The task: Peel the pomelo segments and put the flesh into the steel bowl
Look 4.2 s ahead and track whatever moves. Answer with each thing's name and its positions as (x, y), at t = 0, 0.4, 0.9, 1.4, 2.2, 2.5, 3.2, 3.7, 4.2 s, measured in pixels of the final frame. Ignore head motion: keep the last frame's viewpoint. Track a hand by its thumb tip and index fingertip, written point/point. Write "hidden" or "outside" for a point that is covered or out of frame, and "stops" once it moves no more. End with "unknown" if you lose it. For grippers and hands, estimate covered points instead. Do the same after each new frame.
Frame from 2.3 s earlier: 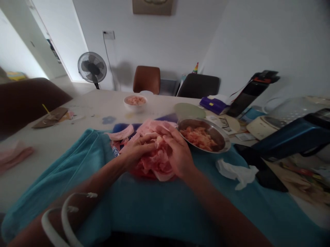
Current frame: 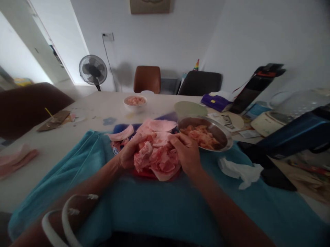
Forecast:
left hand: (149, 135)/(149, 144) (151, 137)/(149, 146) (154, 139)/(155, 145) (154, 137)/(155, 153) (160, 143)/(162, 141) (160, 143)/(161, 141) (162, 148)/(160, 146) (161, 146)/(158, 146) (162, 149)/(158, 144)
right hand: (169, 136)/(170, 144) (164, 141)/(161, 145) (163, 143)/(156, 136) (161, 147)/(155, 142) (159, 147)/(156, 139) (159, 145)/(158, 142) (162, 148)/(160, 147) (161, 143)/(162, 146) (160, 141)/(158, 144)

